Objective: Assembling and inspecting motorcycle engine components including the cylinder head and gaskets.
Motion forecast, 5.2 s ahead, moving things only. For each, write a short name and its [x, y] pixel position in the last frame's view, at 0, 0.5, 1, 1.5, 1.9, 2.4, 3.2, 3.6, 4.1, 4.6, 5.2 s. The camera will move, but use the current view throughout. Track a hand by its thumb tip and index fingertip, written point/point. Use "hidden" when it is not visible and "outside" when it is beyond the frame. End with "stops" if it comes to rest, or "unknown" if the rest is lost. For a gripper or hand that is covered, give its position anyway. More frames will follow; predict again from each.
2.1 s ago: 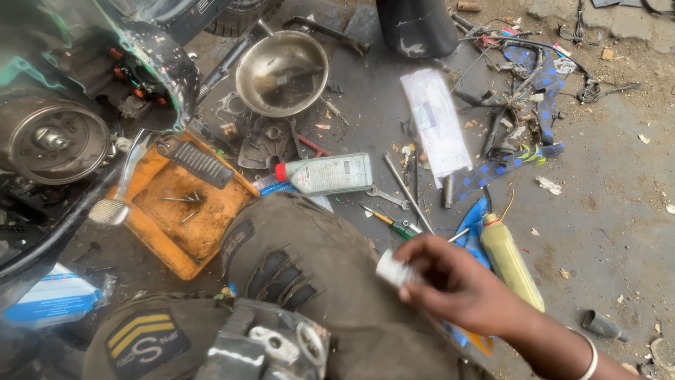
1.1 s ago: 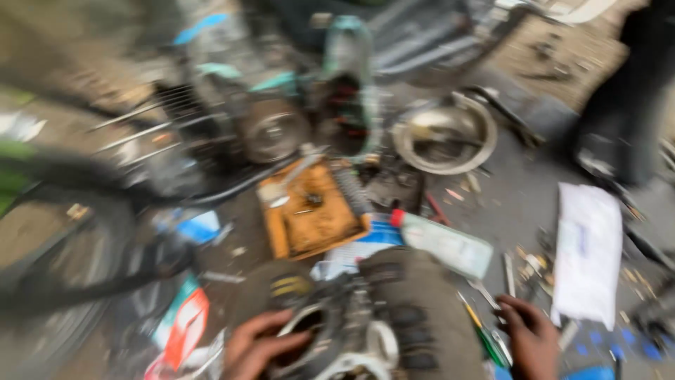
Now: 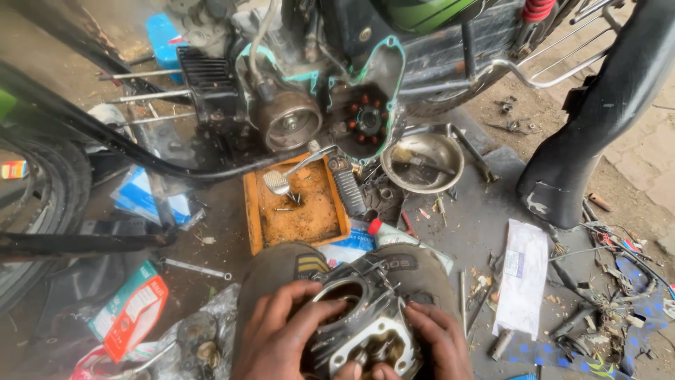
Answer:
grey metal cylinder head: [361, 322] [363, 317] [357, 320] [370, 347] [360, 354] [360, 339] [361, 333] [360, 340] [362, 337] [363, 337] [366, 345]
left hand: [354, 366]/[334, 309] [358, 355]/[335, 314] [351, 363]/[336, 324] [352, 376]/[339, 374] outside [341, 371]/[339, 366] [330, 373]/[334, 359] [350, 378]/outside [350, 378]/[348, 377] outside/[353, 370] outside
right hand: [378, 362]/[408, 313] [376, 358]/[402, 308] [376, 358]/[400, 314] [441, 362]/[432, 350] [422, 375]/[421, 358] outside/[409, 340] outside/[413, 339] outside/[414, 346] [415, 359]/[408, 348] [413, 353]/[406, 342] [417, 349]/[415, 342]

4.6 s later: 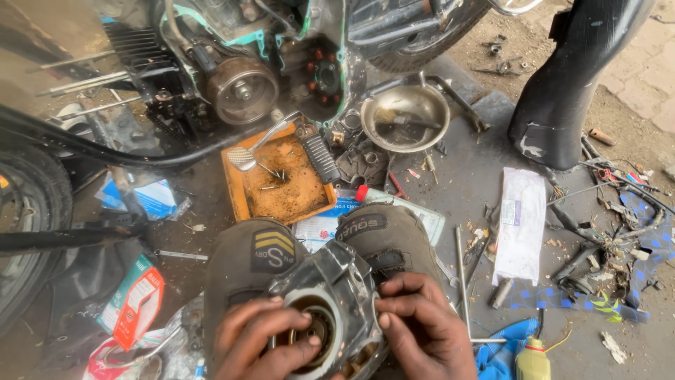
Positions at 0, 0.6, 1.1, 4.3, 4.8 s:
grey metal cylinder head: [327, 311] [334, 318] [346, 298] hidden hidden
left hand: [332, 366]/[312, 345] [315, 368]/[305, 359] [319, 359]/[309, 359] unknown
right hand: [384, 321]/[376, 310] [392, 316]/[389, 308] [411, 291]/[409, 286] unknown

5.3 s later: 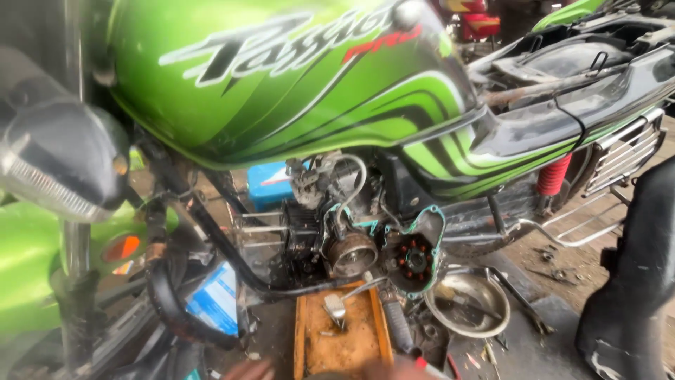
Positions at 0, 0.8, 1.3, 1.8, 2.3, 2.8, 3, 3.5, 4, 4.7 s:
round metal flywheel: [352, 255] [352, 255] [362, 245] [363, 238] [362, 238] [358, 238] [354, 240] [352, 245] [354, 247] [354, 239]
left hand: [277, 358]/[274, 347] [347, 225]/[344, 214] [352, 218]/[343, 204] [336, 211]/[335, 200] [335, 207]/[335, 200] [339, 201]/[342, 191] [336, 203]/[339, 190] [336, 206]/[335, 195] [330, 208]/[337, 194] [336, 204]/[322, 204]
right hand: [369, 350]/[356, 344] [354, 303]/[365, 260] [351, 279]/[379, 236] [337, 252]/[391, 224] [334, 245]/[387, 223] [330, 247]/[384, 226] [330, 252]/[380, 227] [326, 254]/[378, 235] [333, 260]/[384, 230] [346, 290]/[370, 239]

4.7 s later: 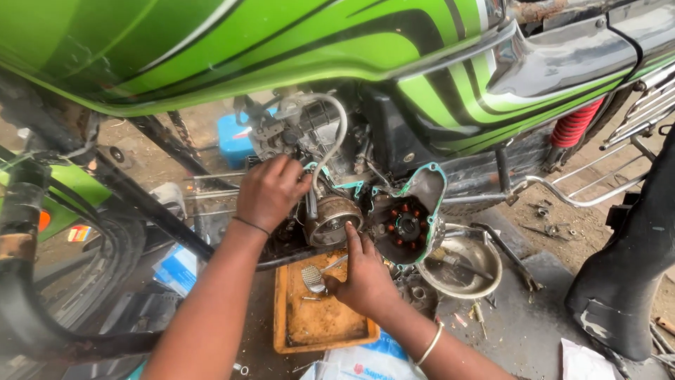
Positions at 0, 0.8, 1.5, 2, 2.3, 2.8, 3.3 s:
left hand: [311, 178]/[293, 179] [273, 172]/[263, 187] [264, 203]/[259, 179] [266, 213]/[260, 177] [239, 216]/[228, 196] [261, 203]/[262, 204] [264, 202]/[267, 207]
right hand: [325, 284]/[355, 220] [327, 280]/[345, 219] [321, 284]/[326, 249] [324, 304]/[324, 267] [340, 304]/[335, 270] [336, 303]/[329, 269] [336, 307]/[330, 274]

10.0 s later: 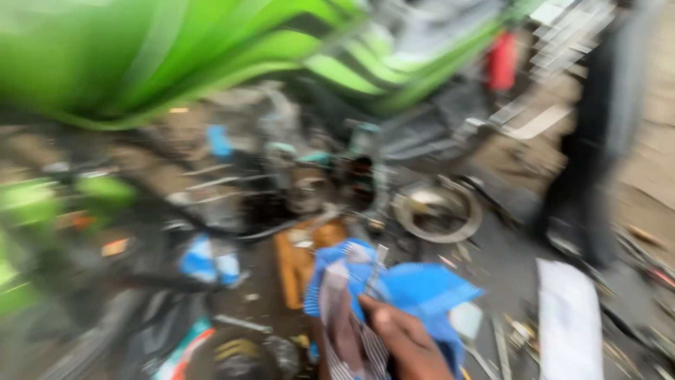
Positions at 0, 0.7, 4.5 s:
blue striped cloth: [380, 306] [286, 295] hidden
right hand: [388, 338]/[373, 315] [274, 330]/[272, 293] [278, 298]/[270, 291]

